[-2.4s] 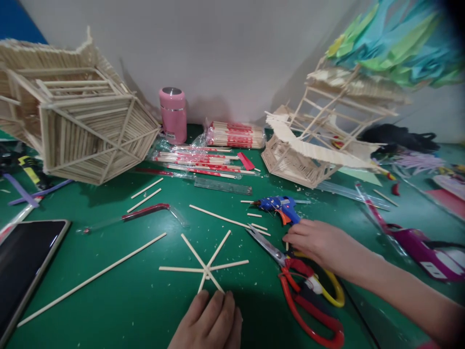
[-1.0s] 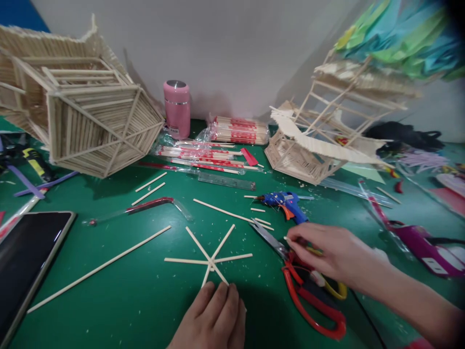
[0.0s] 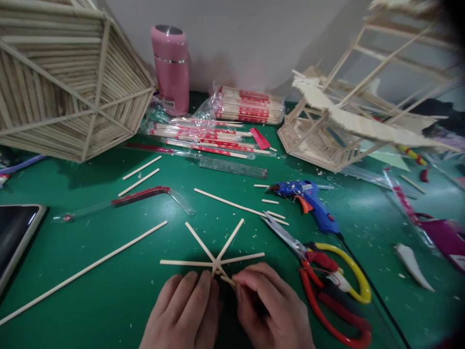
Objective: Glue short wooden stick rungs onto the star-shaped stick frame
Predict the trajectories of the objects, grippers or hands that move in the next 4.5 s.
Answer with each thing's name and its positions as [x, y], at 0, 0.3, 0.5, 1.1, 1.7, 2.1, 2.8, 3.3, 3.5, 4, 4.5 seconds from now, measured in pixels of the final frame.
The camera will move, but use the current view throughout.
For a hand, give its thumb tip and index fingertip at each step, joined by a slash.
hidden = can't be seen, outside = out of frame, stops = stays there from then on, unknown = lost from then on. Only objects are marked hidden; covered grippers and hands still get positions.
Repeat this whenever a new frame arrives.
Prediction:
short wooden stick rung: [227, 280] [225, 277] [225, 277] [226, 280] [223, 274] [222, 272] [222, 272] [227, 274] [226, 273] [231, 277] [228, 278]
left hand: [210, 306]/[218, 290] [213, 306]/[221, 290] [211, 306]/[221, 290] [209, 309]/[220, 289] [209, 308]/[219, 289] [211, 302]/[220, 285] [208, 302]/[218, 282] [210, 305]/[222, 284] [209, 302]/[219, 283] [209, 299]/[220, 280] [208, 302]/[219, 284]
right hand: [244, 285]/[232, 285] [241, 284]/[231, 281] [239, 285]/[230, 277] [241, 286]/[231, 283] [237, 282]/[226, 275] [238, 281]/[225, 273] [239, 281]/[224, 276] [244, 280]/[229, 273] [242, 281]/[228, 275] [249, 284]/[235, 278] [244, 287]/[232, 281]

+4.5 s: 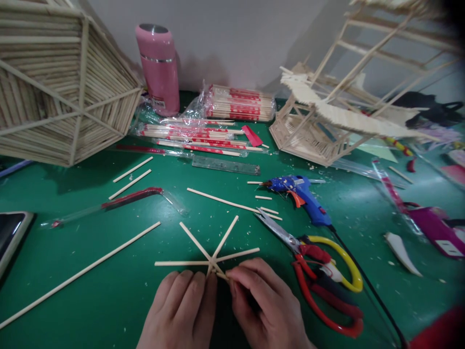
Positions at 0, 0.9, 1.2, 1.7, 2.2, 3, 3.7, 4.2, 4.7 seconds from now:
short wooden stick rung: [222, 275] [221, 273] [222, 276] [227, 282] [228, 276] [231, 274] [227, 280] stops
left hand: [203, 301]/[214, 283] [203, 305]/[213, 284] [206, 300]/[214, 281] [208, 286]/[212, 288] [210, 276]/[212, 285] [208, 280]/[207, 297] stops

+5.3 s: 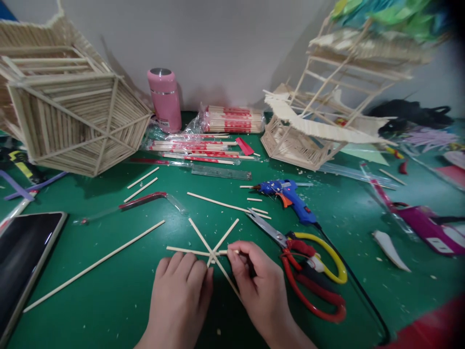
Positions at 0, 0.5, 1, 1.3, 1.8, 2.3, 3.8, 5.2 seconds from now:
star-shaped stick frame: [213, 254] [205, 263] stops
short wooden stick rung: [228, 252] [267, 227] [225, 258] [220, 262] [217, 263] [216, 263] [217, 264] [214, 267]
left hand: [205, 265]/[204, 281] [199, 294]/[202, 290] [194, 290]/[206, 275] [196, 287]/[208, 275] [197, 288]/[208, 276] [197, 289]/[209, 275] [195, 290]/[206, 273] [198, 290]/[204, 277]
right hand: [232, 253]/[226, 254] [275, 221]/[266, 228] [230, 261]/[225, 261] [226, 264]/[221, 266] [222, 266]/[217, 268] [222, 266]/[216, 269] [222, 266]/[217, 269] [220, 268]/[213, 269]

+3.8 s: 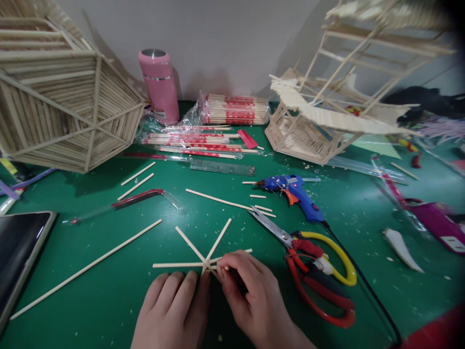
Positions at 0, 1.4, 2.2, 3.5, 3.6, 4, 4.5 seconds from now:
left hand: [194, 295]/[206, 276] [197, 295]/[204, 280] [197, 296]/[206, 288] [198, 294]/[205, 281] stops
right hand: [223, 269]/[218, 274] [221, 273]/[213, 274] [217, 274]/[207, 276] [218, 271]/[210, 274] stops

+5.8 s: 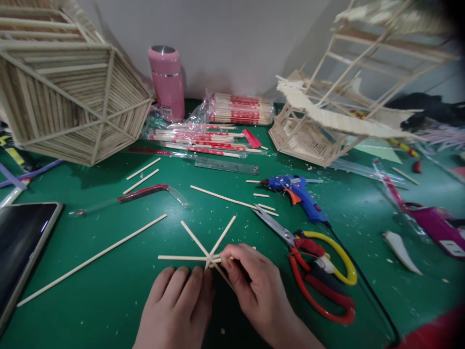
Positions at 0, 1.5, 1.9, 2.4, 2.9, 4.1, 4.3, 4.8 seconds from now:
short wooden stick rung: [221, 260] [219, 267] [219, 268] [217, 268] [218, 268] [243, 261] [245, 262] [286, 244]
left hand: [202, 285]/[211, 273] [201, 289]/[212, 273] [202, 288]/[212, 272] [202, 289]/[213, 271] [203, 289]/[213, 278] [204, 291]/[213, 273] [207, 292]/[219, 268] [202, 312]/[205, 306]
right hand: [228, 259]/[221, 267] [225, 270]/[219, 276] [227, 271]/[222, 278] [225, 272]/[220, 280] [226, 273]/[217, 277] [247, 258]/[243, 264] [247, 254]/[244, 262] [290, 238]/[277, 231]

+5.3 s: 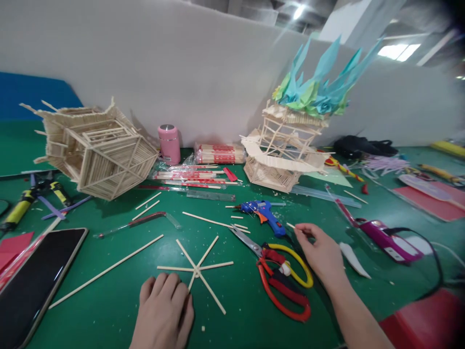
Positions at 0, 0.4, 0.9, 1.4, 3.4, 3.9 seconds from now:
short wooden stick rung: [292, 227] [289, 232] [287, 230] [288, 231] [204, 285] [220, 282]
left hand: [186, 292]/[186, 299] [188, 293]/[186, 302] [153, 255]/[153, 246] [137, 252]/[138, 252] [202, 289]/[201, 315] [207, 293]/[210, 313]
right hand: [297, 230]/[296, 230] [296, 231]/[294, 228] [253, 242]/[249, 237] [297, 234]/[296, 230] [248, 252]/[247, 275] [233, 273]/[229, 284]

